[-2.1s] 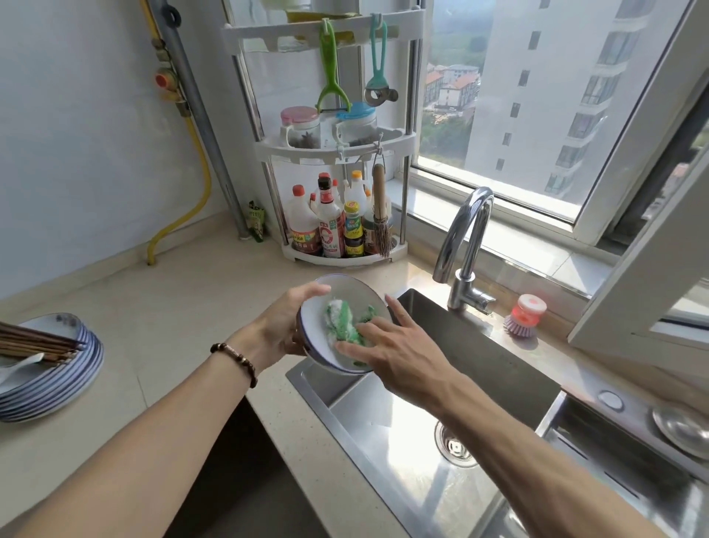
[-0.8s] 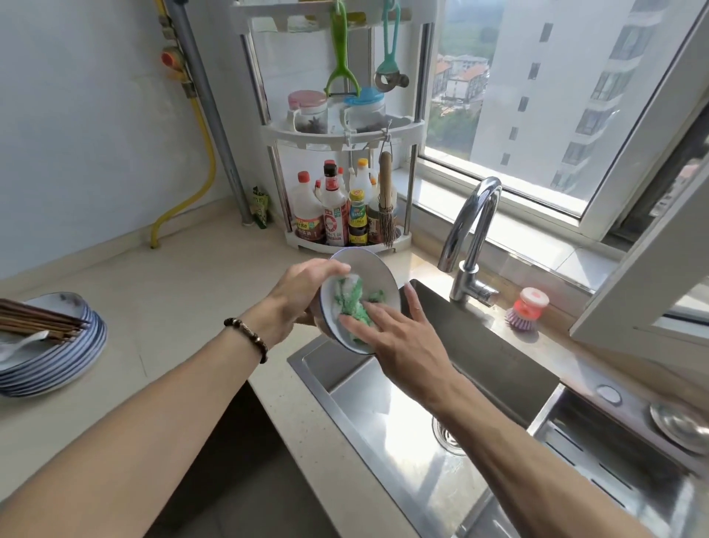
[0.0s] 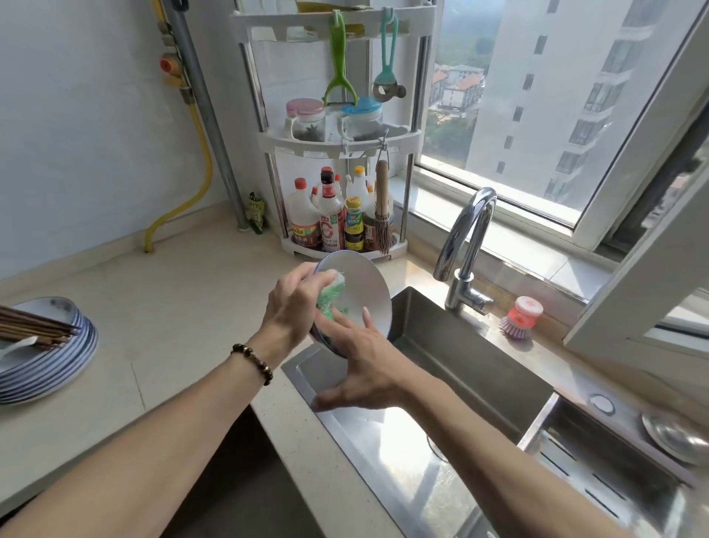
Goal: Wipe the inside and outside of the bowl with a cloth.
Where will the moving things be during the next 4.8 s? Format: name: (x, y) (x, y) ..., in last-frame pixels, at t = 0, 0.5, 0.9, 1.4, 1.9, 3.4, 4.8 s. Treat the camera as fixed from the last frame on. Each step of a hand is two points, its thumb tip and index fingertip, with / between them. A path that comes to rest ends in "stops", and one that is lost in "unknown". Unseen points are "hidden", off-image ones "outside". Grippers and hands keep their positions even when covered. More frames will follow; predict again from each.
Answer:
white bowl with blue flower pattern: (353, 300) (345, 344) (346, 329) (356, 331) (365, 338) (365, 321) (366, 316)
green and white striped cloth: (331, 295) (350, 311) (346, 348) (383, 301) (391, 303) (401, 319) (388, 296)
left hand: (335, 273)/(339, 282) (336, 307)/(341, 323) (337, 299)/(341, 309) (341, 364)/(342, 354) (381, 356)/(376, 344) (379, 341)/(372, 324) (390, 333)/(380, 314)
right hand: (307, 404)/(304, 302) (387, 359)/(329, 320) (370, 385)/(343, 377) (388, 353)/(377, 323) (398, 287)/(389, 285) (397, 276)/(374, 289) (391, 274)/(379, 259)

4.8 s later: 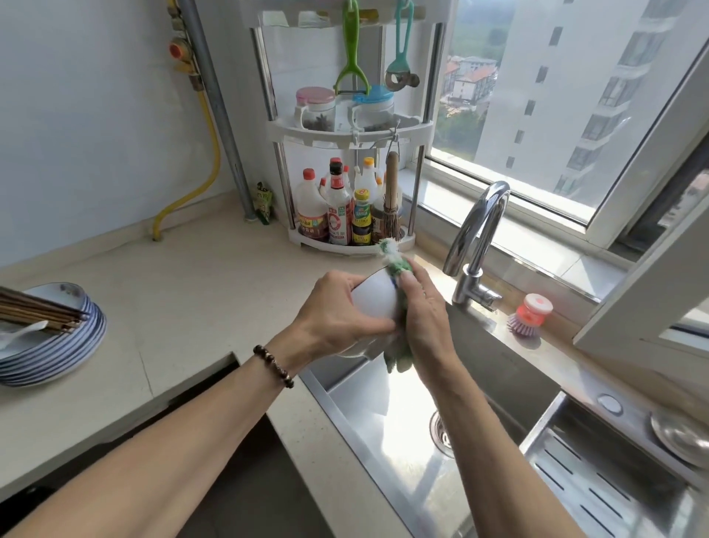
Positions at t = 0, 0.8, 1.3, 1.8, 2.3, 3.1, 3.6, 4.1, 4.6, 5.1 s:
white bowl with blue flower pattern: (373, 311) (359, 330) (369, 311) (388, 321) (384, 315) (377, 323) (352, 335) (368, 315) (319, 313) (258, 311)
green and white striped cloth: (397, 291) (372, 286) (399, 280) (420, 371) (408, 302) (409, 319) (369, 282) (406, 316) (367, 322) (306, 284)
left hand: (397, 329)/(387, 309) (378, 337)/(374, 325) (386, 329)/(378, 315) (399, 345)/(398, 316) (399, 341)/(395, 316) (390, 355)/(391, 319) (375, 330)/(373, 324) (385, 331)/(382, 306) (335, 290)/(324, 287) (294, 288)/(273, 289)
right hand: (400, 268)/(388, 253) (371, 287)/(362, 266) (398, 276)/(385, 257) (415, 278)/(383, 290) (410, 273)/(393, 263) (407, 285)/(383, 288) (365, 302)/(351, 283) (405, 276)/(387, 276) (368, 280)/(350, 280) (301, 277)/(294, 259)

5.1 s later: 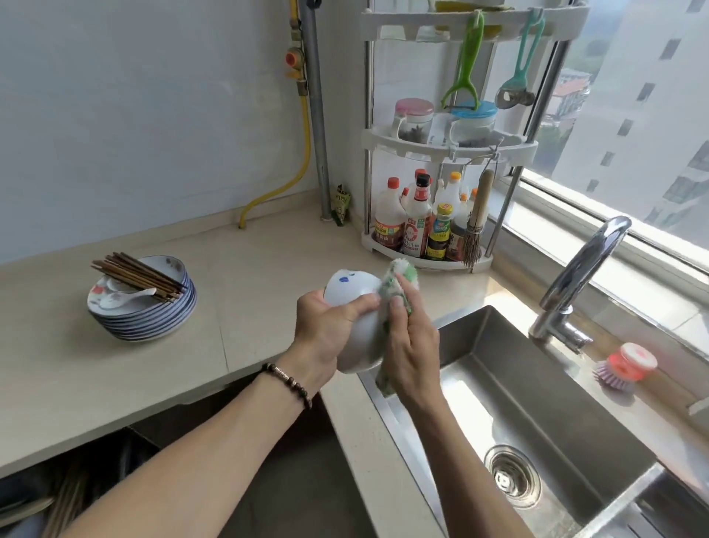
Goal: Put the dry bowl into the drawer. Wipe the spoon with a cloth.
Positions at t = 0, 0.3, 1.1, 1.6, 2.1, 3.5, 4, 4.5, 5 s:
white bowl with blue flower pattern: (356, 318) (264, 357) outside outside outside outside hidden hidden hidden
green and white striped cloth: (398, 297) (290, 301) outside (84, 532) (100, 526) (21, 471) (101, 339) (185, 256) (194, 258)
left hand: (383, 298)/(360, 296) (304, 322)/(296, 326) outside (57, 533)/outside (99, 536)/outside (21, 443)/(16, 448) (90, 310)/(92, 310) (114, 281)/(132, 272) (137, 294)/(153, 275)
right hand: (397, 291)/(386, 270) (290, 308)/(276, 299) (42, 503)/(33, 528) (81, 493)/(86, 516) (93, 488)/(100, 504) (46, 443)/(21, 470) (101, 328)/(98, 340) (183, 248)/(179, 258) (190, 249)/(193, 261)

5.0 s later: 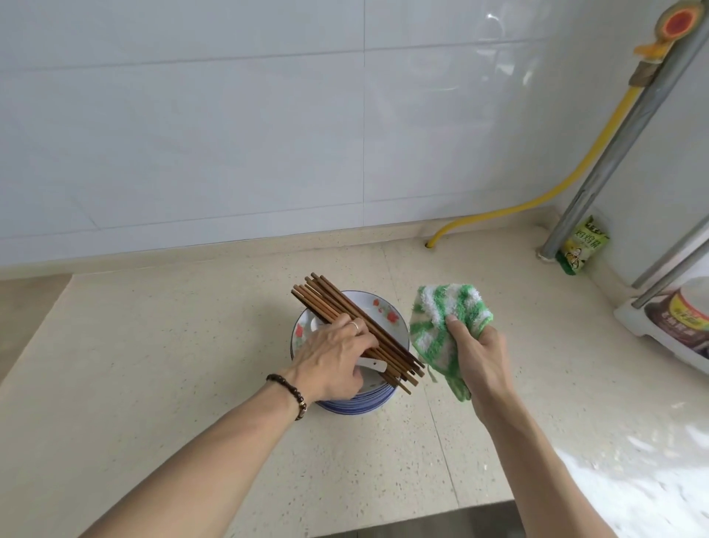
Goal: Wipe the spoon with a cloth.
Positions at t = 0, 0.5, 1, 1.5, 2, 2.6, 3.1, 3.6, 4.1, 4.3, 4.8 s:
green and white striped cloth: (448, 329) (454, 338) (374, 333) (336, 306) (338, 302) (345, 284) (254, 330) (155, 335) (95, 348) (54, 349) outside
white ceramic soup spoon: (367, 363) (363, 361) (322, 306) (295, 358) hidden hidden hidden (80, 348) outside outside outside
left hand: (362, 361)/(379, 332) (343, 352)/(351, 364) (289, 337)/(300, 343) (287, 344)/(296, 353) (307, 312)/(279, 350) (321, 303)/(298, 345) (213, 331)/(185, 357) (46, 346)/(51, 378) outside outside outside
right hand: (447, 318)/(441, 330) (452, 324)/(443, 337) (368, 322)/(364, 321) (313, 305)/(342, 284) (309, 296)/(324, 290) (331, 278)/(313, 280) (240, 354)/(262, 339) (151, 314)/(156, 339) (115, 341)/(100, 356) (41, 302)/(36, 343) outside

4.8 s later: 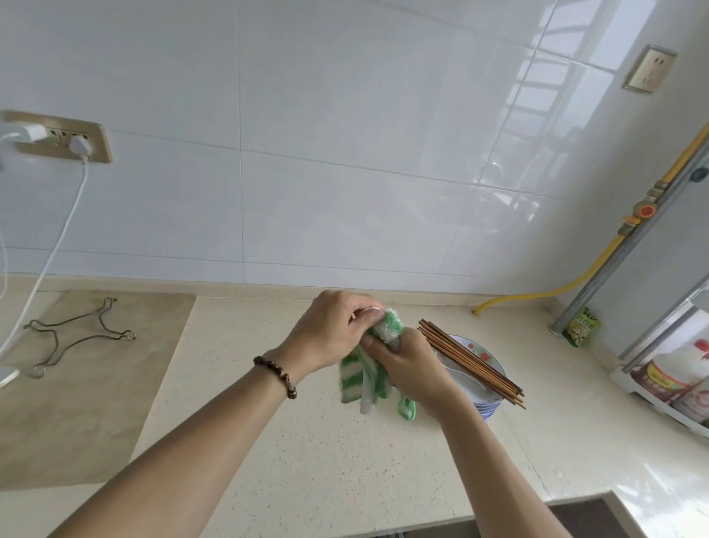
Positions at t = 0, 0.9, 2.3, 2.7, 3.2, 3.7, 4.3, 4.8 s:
green and white striped cloth: (374, 364) (384, 372) (399, 381) (445, 416) (474, 503) (446, 455) outside outside
white ceramic soup spoon: (373, 314) (375, 303) hidden (415, 394) hidden hidden hidden hidden
left hand: (383, 311)/(387, 309) (379, 277)/(379, 302) (371, 360)/(364, 380) (406, 386)/(390, 409) (451, 495)/(413, 512) (416, 466)/outside outside outside
right hand: (363, 337)/(371, 364) (373, 344)/(371, 354) (385, 384)/(391, 382) (435, 403)/(446, 419) (450, 499)/(491, 487) (437, 438)/(431, 430) outside outside

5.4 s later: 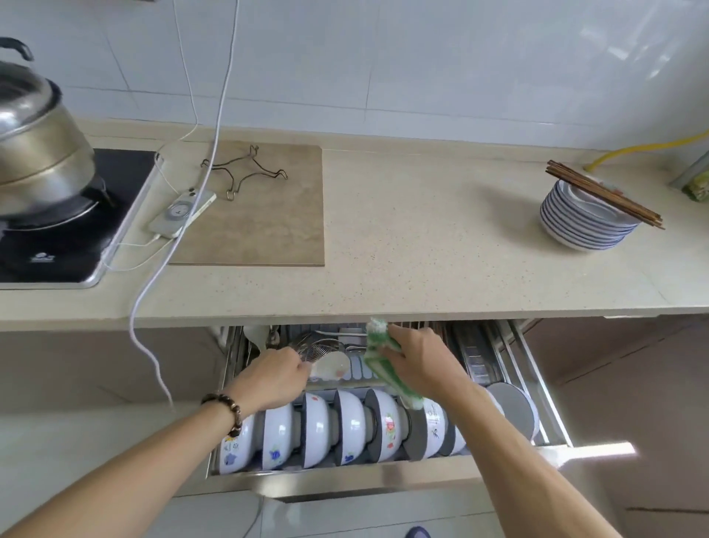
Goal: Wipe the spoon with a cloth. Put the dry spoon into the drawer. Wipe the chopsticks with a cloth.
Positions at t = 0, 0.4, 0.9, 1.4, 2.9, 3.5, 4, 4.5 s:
green and white striped cloth: (387, 361) (342, 374) (333, 362) (353, 364) (672, 241) (687, 240) (705, 165) (680, 145)
white ceramic soup spoon: (327, 366) (265, 354) (261, 346) (267, 345) hidden hidden hidden hidden
bunch of brown wooden chopsticks: (603, 197) (603, 197) (603, 197) (603, 197) (596, 201) (588, 204) (656, 191) (672, 139)
left hand: (303, 360)/(289, 384) (256, 368)/(262, 380) (270, 357)/(265, 372) (299, 368)/(295, 364) (593, 209)/(601, 204) (591, 203)/(597, 210) (687, 181)/(692, 192) (637, 163)/(637, 175)
right hand: (386, 342)/(400, 356) (338, 357)/(345, 370) (329, 346)/(333, 356) (346, 348)/(350, 364) (681, 223)/(663, 236) (705, 217)/(674, 238) outside/(685, 170) (694, 122)/(668, 128)

